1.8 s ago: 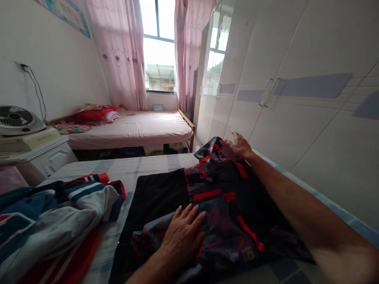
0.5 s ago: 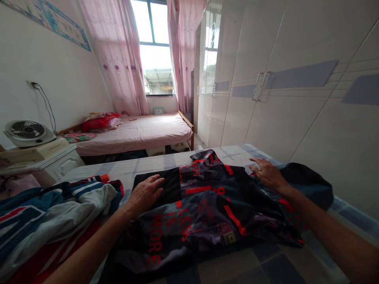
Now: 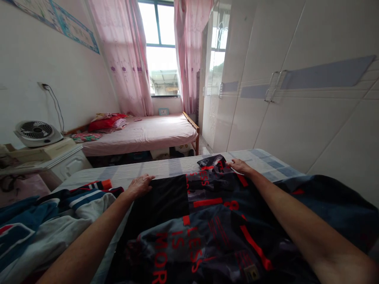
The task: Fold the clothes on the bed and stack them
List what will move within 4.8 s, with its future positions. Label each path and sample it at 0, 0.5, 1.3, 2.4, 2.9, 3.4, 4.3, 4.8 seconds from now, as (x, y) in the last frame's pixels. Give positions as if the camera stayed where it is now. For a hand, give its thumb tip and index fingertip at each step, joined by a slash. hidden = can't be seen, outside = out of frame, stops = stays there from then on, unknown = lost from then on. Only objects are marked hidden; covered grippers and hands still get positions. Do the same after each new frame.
black hooded jacket with red print: (210, 222) (207, 227) (220, 240) (232, 230) (226, 234) (227, 237) (223, 232) (224, 231)
left hand: (153, 186)/(154, 178) (146, 177)/(149, 176) (122, 239)/(142, 229) (205, 161)/(206, 158) unknown
right hand: (226, 162)/(230, 162) (226, 161)/(223, 157) (260, 210)/(251, 200) (257, 205)/(251, 199) (262, 210)/(252, 205) (265, 199)/(253, 197) (261, 188)/(249, 180) (259, 199)/(254, 197)

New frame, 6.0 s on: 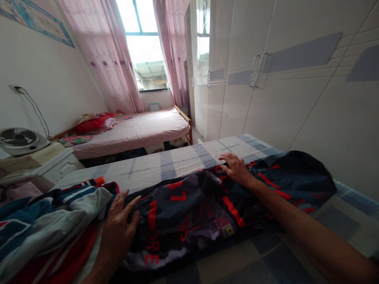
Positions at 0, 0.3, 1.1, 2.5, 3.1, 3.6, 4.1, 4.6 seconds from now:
black hooded jacket with red print: (207, 209) (207, 208) (207, 207) (197, 208) (204, 207) (206, 208) (201, 205) (138, 230)
left hand: (139, 208)/(142, 195) (159, 216)/(157, 198) (159, 216)/(156, 198) (158, 216)/(157, 198) (192, 218)/(190, 196) (208, 215)/(202, 195) (207, 217)/(203, 200) outside
right hand: (221, 165)/(218, 159) (206, 187)/(204, 176) (315, 161)/(313, 159) (231, 178)/(227, 177) (270, 176)/(265, 181) (264, 183)/(261, 187) (230, 175)/(222, 169) (86, 264)/(97, 264)

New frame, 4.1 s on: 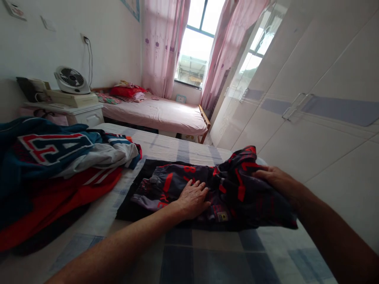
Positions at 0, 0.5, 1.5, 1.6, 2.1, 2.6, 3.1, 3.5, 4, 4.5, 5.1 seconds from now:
black hooded jacket with red print: (210, 192) (166, 184) (192, 190) (195, 193) (195, 197) (195, 196) (197, 193) (195, 193) (189, 197) (191, 194) (190, 192)
left hand: (211, 203)/(210, 191) (129, 247)/(139, 233) (159, 148)/(160, 150) (161, 149)/(161, 151) (173, 160)/(172, 156) (163, 165)/(162, 161) (187, 213)/(195, 189) (175, 190)/(176, 175) (163, 165)/(161, 166) (162, 167)/(163, 159) (178, 194)/(183, 178)
right hand: (249, 176)/(242, 171) (127, 187)/(130, 192) (228, 195)/(224, 193) (233, 201)/(232, 197) (216, 174)/(215, 173) (216, 172)/(213, 174) (211, 168)/(210, 172) (209, 167)/(208, 160) (201, 178)/(199, 170) (201, 178)/(200, 170) (190, 157)/(192, 160)

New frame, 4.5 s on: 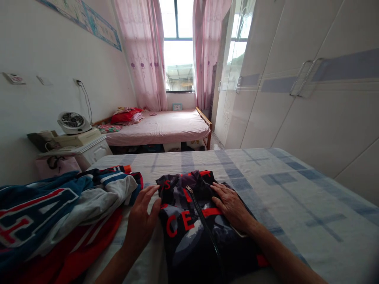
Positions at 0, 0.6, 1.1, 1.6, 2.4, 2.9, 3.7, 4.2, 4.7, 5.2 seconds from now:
black hooded jacket with red print: (204, 225) (207, 222) (217, 223) (214, 225) (283, 163) (278, 167) (271, 172) stops
left hand: (161, 201)/(162, 188) (189, 228)/(190, 204) (179, 215)/(181, 198) (168, 204)/(167, 192) (163, 200)/(166, 194) (163, 199)/(166, 194) (163, 200)/(168, 196) (165, 201)/(170, 198) (167, 204)/(173, 199) (174, 210)/(177, 203)
right hand: (213, 197)/(209, 187) (194, 174)/(198, 176) (212, 168)/(212, 170) (223, 187)/(220, 195) (320, 165)/(307, 164) unknown

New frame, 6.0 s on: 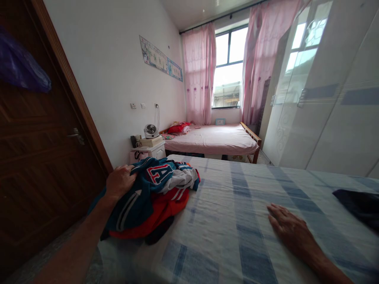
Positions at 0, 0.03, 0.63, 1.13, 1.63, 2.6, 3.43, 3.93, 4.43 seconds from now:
teal and gray varsity jacket: (145, 185) (146, 185) (205, 187) (242, 214) (241, 216) (239, 222) (241, 218) (247, 213) (252, 208)
left hand: (138, 171)/(136, 171) (138, 168)/(137, 168) (244, 177)/(249, 163) (214, 195)/(215, 187) (207, 178)/(207, 181) (197, 193)/(197, 186) (191, 176)/(189, 172) unknown
right hand: (271, 217)/(267, 208) (271, 217)/(267, 208) (271, 217)/(267, 208) (293, 213)/(282, 211) (288, 200)/(283, 200) (269, 205)/(267, 190) (324, 199)/(317, 195) unknown

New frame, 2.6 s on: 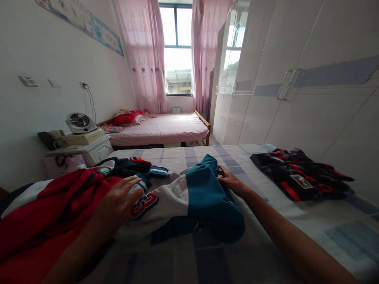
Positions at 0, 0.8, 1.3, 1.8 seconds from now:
teal and gray varsity jacket: (192, 201) (192, 199) (198, 191) (202, 185)
left hand: (142, 190)/(144, 181) (129, 173)/(130, 167) unknown
right hand: (214, 178)/(213, 166) (245, 164)/(241, 161) unknown

